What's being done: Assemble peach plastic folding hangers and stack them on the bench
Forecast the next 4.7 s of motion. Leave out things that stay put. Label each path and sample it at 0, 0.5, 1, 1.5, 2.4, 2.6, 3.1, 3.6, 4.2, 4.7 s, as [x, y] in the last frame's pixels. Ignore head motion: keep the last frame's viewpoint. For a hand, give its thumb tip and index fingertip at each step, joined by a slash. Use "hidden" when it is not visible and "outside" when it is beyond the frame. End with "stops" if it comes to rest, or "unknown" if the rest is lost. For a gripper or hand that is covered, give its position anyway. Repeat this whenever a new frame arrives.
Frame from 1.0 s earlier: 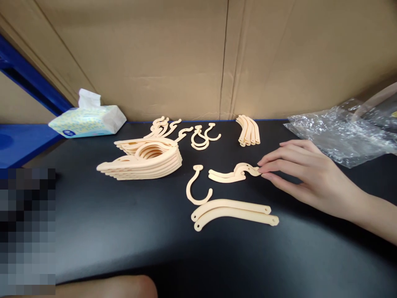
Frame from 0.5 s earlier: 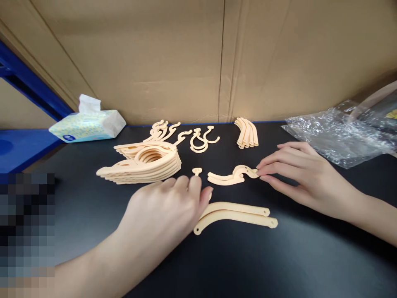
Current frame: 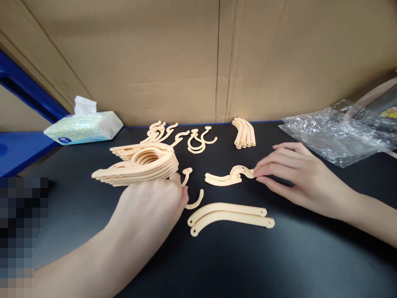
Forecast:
peach plastic hanger hook: [189, 191] [189, 192] [218, 219] [235, 222] [237, 219] [233, 211] [233, 228] [236, 224] [236, 230] [250, 212]
left hand: [178, 184]/[168, 196] [181, 188]/[177, 194] [214, 208]/[210, 208] [222, 222]/[232, 212] [220, 232]/[216, 233] [214, 218]/[214, 222] [215, 220]/[214, 227] [217, 219]/[213, 233] [222, 222]/[223, 232] [224, 225]/[225, 223]
right hand: [263, 178]/[256, 178] [263, 180]/[256, 181] [263, 211]/[241, 177] [263, 236]/[247, 225] [261, 237]/[240, 232] [259, 232]/[247, 227] [257, 238]/[229, 234] [252, 247]/[237, 233] [252, 265]/[230, 232] [262, 247]/[251, 217]

